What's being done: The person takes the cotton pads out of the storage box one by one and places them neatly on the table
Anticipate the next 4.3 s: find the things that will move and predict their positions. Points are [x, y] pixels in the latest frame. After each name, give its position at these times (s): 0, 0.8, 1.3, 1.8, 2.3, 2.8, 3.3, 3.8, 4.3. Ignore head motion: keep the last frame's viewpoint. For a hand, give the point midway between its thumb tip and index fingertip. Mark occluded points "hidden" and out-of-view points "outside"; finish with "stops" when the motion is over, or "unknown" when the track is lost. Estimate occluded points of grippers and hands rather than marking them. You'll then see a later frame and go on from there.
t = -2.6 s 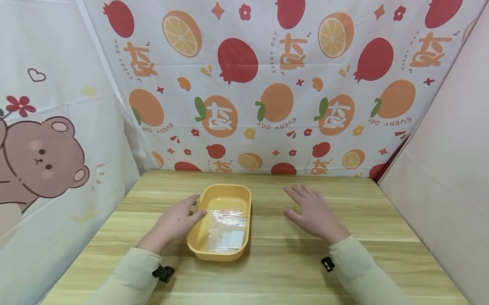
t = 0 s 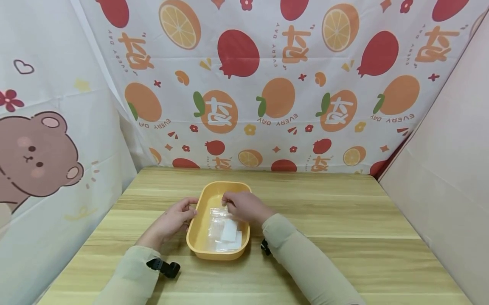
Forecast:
small clear zip bag with white cotton pad: [225, 224] [240, 204] [268, 212] [269, 224] [265, 223] stops
right hand: [212, 206] [228, 187] [253, 196] [254, 210] [248, 209] [250, 208] [250, 201] [242, 195] [225, 200]

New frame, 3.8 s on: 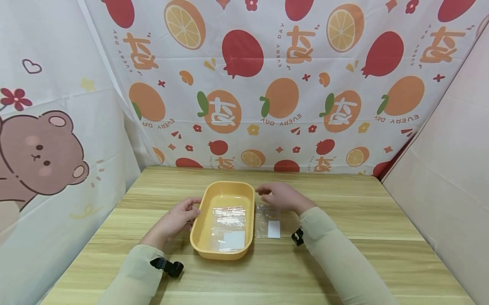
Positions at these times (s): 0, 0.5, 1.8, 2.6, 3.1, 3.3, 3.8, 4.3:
small clear zip bag with white cotton pad: [232, 230] [232, 230] [232, 233] [231, 228] [229, 222] [230, 224] [232, 213] [261, 210]
right hand: [245, 195] [228, 200] [215, 219] [215, 216] [216, 209] [214, 210] [220, 196] [251, 194]

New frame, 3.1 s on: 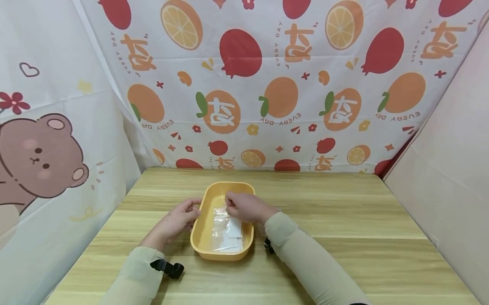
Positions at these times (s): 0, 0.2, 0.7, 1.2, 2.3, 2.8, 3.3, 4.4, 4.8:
small clear zip bag with white cotton pad: [228, 223] [229, 224] [231, 213] [260, 210] [295, 222] stops
right hand: [215, 210] [213, 210] [220, 197] [250, 194] [276, 210] [275, 207] [277, 207] [253, 201] [228, 203]

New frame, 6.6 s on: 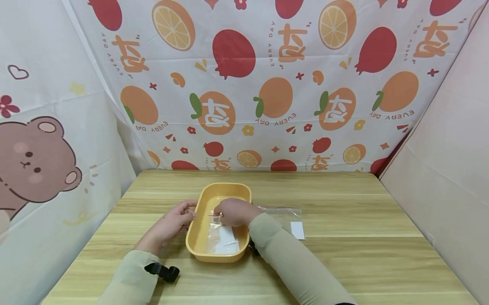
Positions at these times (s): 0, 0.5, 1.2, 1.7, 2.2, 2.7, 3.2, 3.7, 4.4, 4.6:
small clear zip bag with white cotton pad: [222, 230] [222, 223] [229, 206] [248, 204] [282, 207] [317, 225] stops
right hand: [204, 221] [202, 211] [213, 194] [235, 193] [269, 196] [302, 217] [301, 215] [297, 211] [278, 202] [264, 203]

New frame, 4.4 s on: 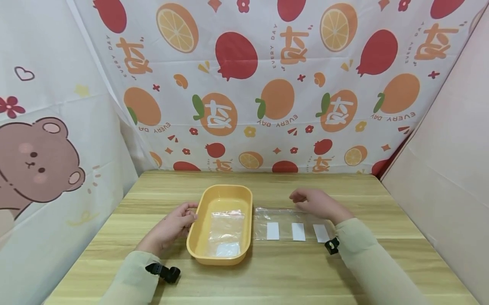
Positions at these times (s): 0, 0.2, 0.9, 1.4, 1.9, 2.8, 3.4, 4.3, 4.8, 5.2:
large clear zip bag with white cotton pad: [225, 235] [225, 235] [225, 235] [225, 235] [225, 235] [224, 235] [227, 232] [232, 218] [258, 202] [304, 213]
right hand: [280, 203] [266, 204] [225, 211] [213, 215] [211, 217] [215, 218] [209, 214] [219, 197] [247, 181] [287, 190]

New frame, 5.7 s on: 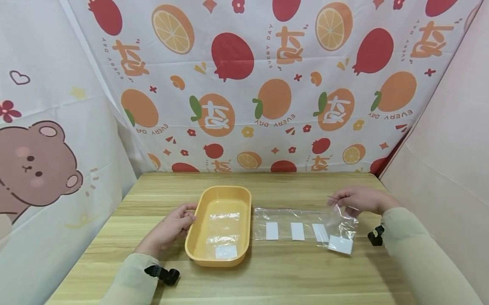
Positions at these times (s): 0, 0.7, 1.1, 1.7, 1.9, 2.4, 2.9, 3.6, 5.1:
large clear zip bag with white cotton pad: [341, 227] [350, 234] [349, 232] stops
right hand: [322, 206] [327, 217] [325, 214] [323, 209] [320, 203] [296, 199] [262, 203] [218, 214] [211, 224]

